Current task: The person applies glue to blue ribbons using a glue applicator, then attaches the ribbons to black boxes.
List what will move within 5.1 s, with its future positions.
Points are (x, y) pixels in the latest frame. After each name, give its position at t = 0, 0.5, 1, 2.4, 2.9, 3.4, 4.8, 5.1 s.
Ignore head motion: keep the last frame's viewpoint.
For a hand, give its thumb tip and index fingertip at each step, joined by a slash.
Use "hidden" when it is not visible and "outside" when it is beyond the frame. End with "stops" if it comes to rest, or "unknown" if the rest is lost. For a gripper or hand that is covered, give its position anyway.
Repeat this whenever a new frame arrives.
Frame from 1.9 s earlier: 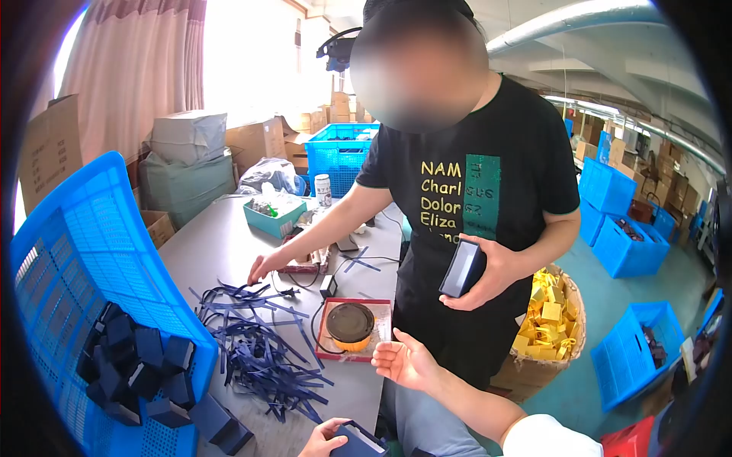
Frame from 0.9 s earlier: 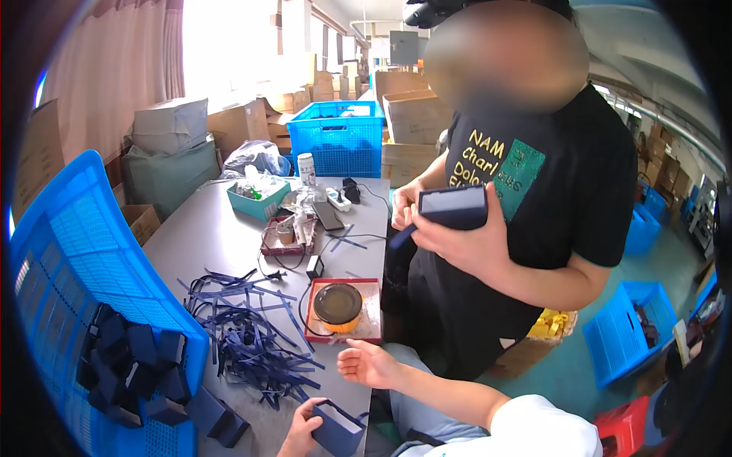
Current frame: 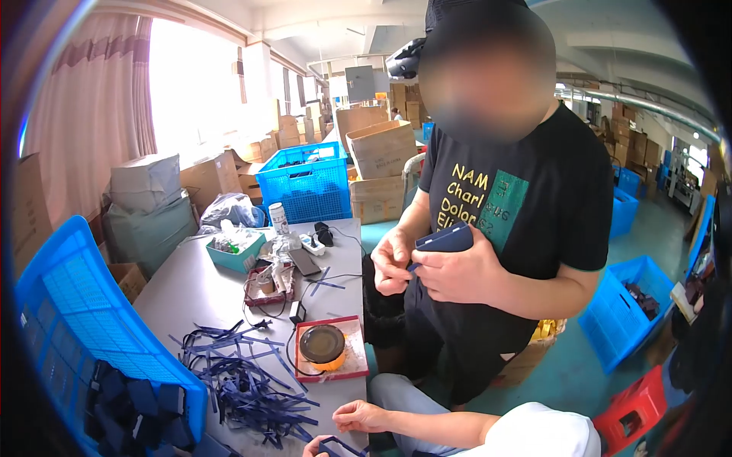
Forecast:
dark navy box: (341, 450) (341, 447) (340, 447) (346, 436) (354, 410) hidden (340, 441) (340, 442)
blue ribbon: hidden hidden hidden (366, 380) (367, 373) (370, 378) (350, 414) (349, 409)
left hand: (332, 456)/(338, 436) (330, 453)/(335, 435) (330, 452)/(337, 436) (341, 433)/(335, 418) (354, 406)/(352, 395) unknown
right hand: (341, 415)/(335, 418) (340, 405)/(334, 418) (340, 405)/(334, 419) (356, 344)/(355, 354) (343, 341)/(348, 349) (346, 344)/(352, 352) (343, 419)/(351, 416) (342, 419)/(350, 416)

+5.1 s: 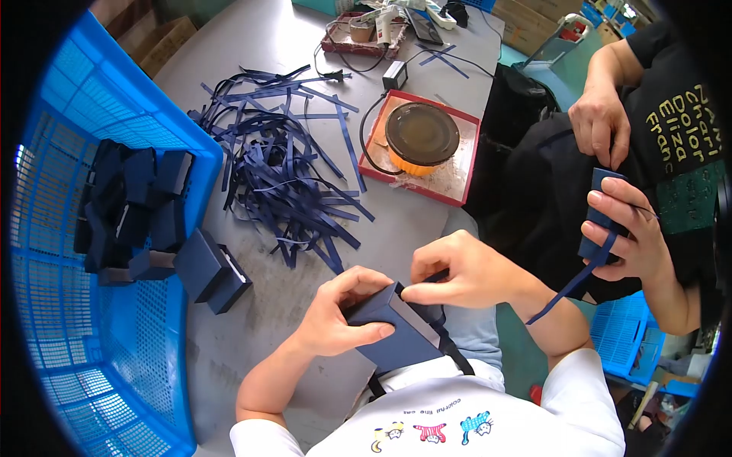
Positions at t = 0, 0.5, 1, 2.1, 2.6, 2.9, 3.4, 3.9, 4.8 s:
dark navy box: (392, 329) (391, 316) (405, 321) (389, 384) (364, 382) (354, 365) (393, 297) (397, 295) (391, 290)
blue ribbon: (436, 279) (419, 258) (420, 254) (379, 390) (335, 397) (323, 389) (388, 319) (383, 316) (377, 314)
blue ribbon: hidden hidden hidden hidden (332, 269) (378, 294) (427, 255) (459, 160) (461, 227)
left hand: (395, 330)/(393, 286) (383, 313)/(378, 271) (384, 315)/(367, 276) (390, 370)/(404, 350) (354, 383)/(369, 339) (342, 369)/(347, 300) (387, 281)/(395, 245) (391, 282)/(403, 257) (381, 277)/(389, 246)
right hand: (418, 293)/(429, 288) (438, 238)/(430, 227) (425, 324)/(441, 310) (348, 270)/(332, 267) (346, 276)/(346, 273) (385, 289)/(386, 287) (427, 227)/(422, 239) (466, 154)/(465, 168) (467, 180)/(476, 193)

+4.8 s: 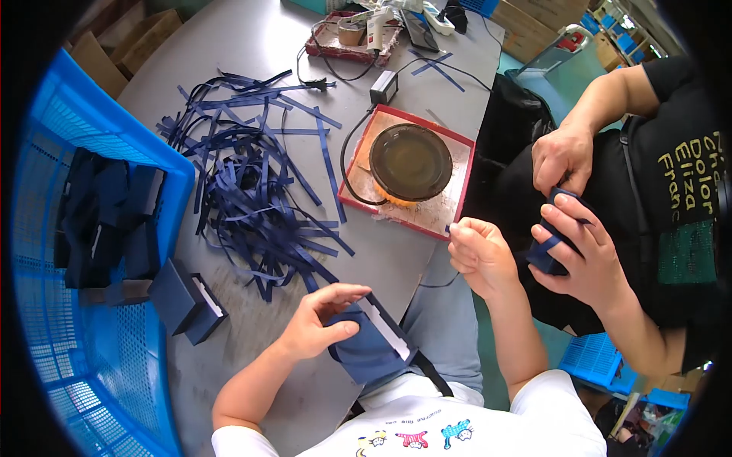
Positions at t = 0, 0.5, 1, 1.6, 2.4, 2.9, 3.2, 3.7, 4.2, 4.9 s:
dark navy box: (371, 340) (351, 361) (349, 367) (354, 341) (366, 321) (393, 313) (390, 314) (388, 351) (388, 377) (349, 409)
blue ribbon: (357, 366) (324, 377) (319, 383) (323, 360) (352, 340) (368, 328) (365, 330) (355, 366) (356, 400) hidden
blue ribbon: (448, 278) (431, 353) (416, 353) (407, 318) (443, 278) (449, 263) (448, 267) (425, 319) (434, 341) (393, 363)
left hand: (360, 329)/(370, 292) (347, 362)/(351, 310) (344, 371)/(346, 319) (343, 333)/(340, 286) (361, 316)/(363, 277) (393, 311)/(398, 273) (391, 312)/(395, 274) (384, 344)/(391, 304) (382, 380)/(391, 334) (345, 412)/(348, 375)
right hand: (459, 226)/(468, 241) (410, 372)/(424, 365) (404, 365)/(416, 357) (428, 301)/(416, 311) (482, 190)/(470, 196) (452, 183)/(452, 195) (451, 188)/(453, 201) (432, 299)/(443, 304) (415, 352)/(424, 350) (456, 283)/(433, 292)

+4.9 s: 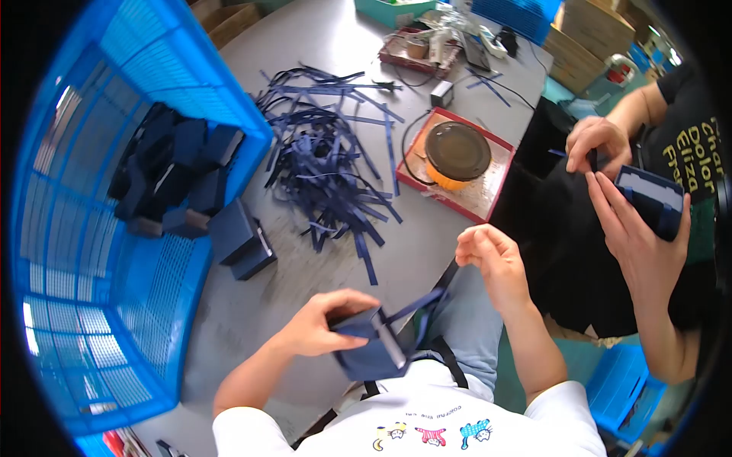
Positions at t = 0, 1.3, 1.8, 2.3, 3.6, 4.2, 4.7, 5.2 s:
dark navy box: (234, 231) (236, 229) (287, 337) (333, 358) (330, 315) (324, 310) stops
blue ribbon: hidden hidden hidden (379, 239) (370, 250) (337, 247) (331, 239) (319, 244)
left hand: (366, 345)/(378, 310) (246, 257)/(225, 204) (271, 358)/(294, 285) (296, 348)/(352, 312) (304, 290)/(322, 279) (311, 271)/(309, 249) (315, 238)/(322, 230) (309, 236)/(311, 239)
right hand: (483, 233)/(464, 242) (380, 267)/(376, 256) (381, 255)/(376, 252) (386, 235)/(386, 234) (383, 244)/(372, 229) (366, 226)/(341, 219) (353, 213)/(352, 185) (324, 254)/(323, 246)

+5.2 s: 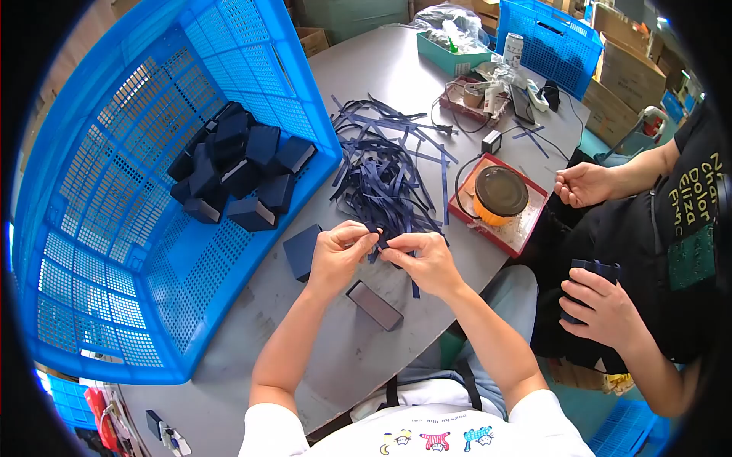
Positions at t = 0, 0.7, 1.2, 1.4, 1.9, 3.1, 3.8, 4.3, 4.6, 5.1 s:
dark navy box: (375, 305) (375, 305) (375, 305) (375, 305) (375, 305) (437, 315) (475, 296) (474, 296) (474, 293) (461, 275)
blue ribbon: (387, 246) (399, 257) (414, 253) (443, 253) (478, 253) (459, 284) (515, 258) (522, 238) (522, 242) (513, 273)
blue ribbon: (376, 236) (378, 245) (381, 246) (330, 233) hidden hidden hidden hidden hidden hidden
left hand: (380, 237)/(380, 240) (386, 244)/(385, 246) (370, 239)/(373, 240) (287, 209)/(298, 212) (357, 211)/(358, 195) (425, 327)/(450, 263) (468, 309)/(488, 275) (466, 307)/(488, 278) (466, 303)/(482, 271) (460, 274)/(470, 250)
right hand: (390, 254)/(389, 248) (399, 246)/(398, 247) (420, 230)/(416, 232) (456, 219)/(451, 222) (493, 236)/(484, 241) (471, 282)/(464, 286) (533, 216)/(529, 227) (526, 205)/(526, 215) (528, 210)/(527, 219) (518, 261)/(521, 269)

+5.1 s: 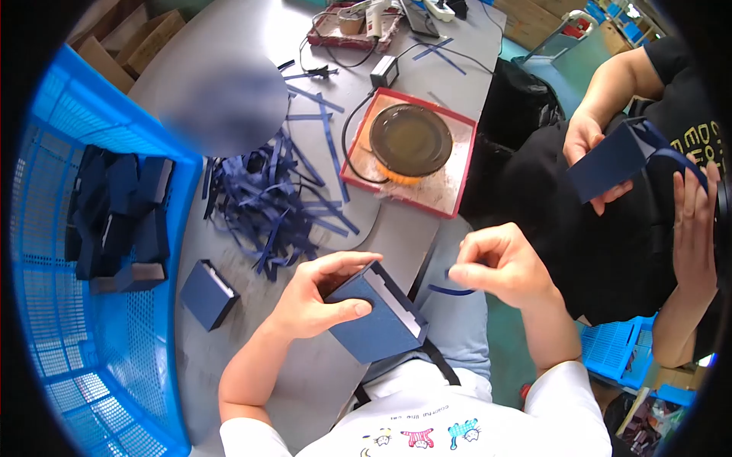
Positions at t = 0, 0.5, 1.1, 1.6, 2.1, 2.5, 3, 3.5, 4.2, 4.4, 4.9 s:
dark navy box: (375, 314) (372, 369) (370, 358) (369, 334) (377, 346) (422, 358) (415, 369) (411, 377) (413, 382) (410, 380) (422, 364)
blue ribbon: (453, 290) (447, 350) (433, 331) (422, 296) (478, 277) (484, 332) (482, 366) (465, 389) (411, 368) (426, 370) (463, 374)
left hand: (374, 311)/(381, 258) (373, 370)/(379, 307) (367, 356)/(366, 297) (361, 330)/(353, 280) (376, 336)/(378, 299) (425, 347)/(438, 317) (417, 359)/(433, 330) (417, 365)/(435, 337) (425, 369)/(438, 345) (431, 366)/(431, 348) (429, 357)/(445, 324)
right hand: (457, 272)/(464, 280) (430, 370)/(443, 360) (424, 345)/(433, 329) (440, 271)/(424, 279) (515, 230)/(501, 236) (502, 286)/(484, 291) (502, 322)/(482, 327) (481, 339)/(461, 345) (435, 352)/(424, 364) (422, 350)/(411, 360) (468, 312)/(454, 323)

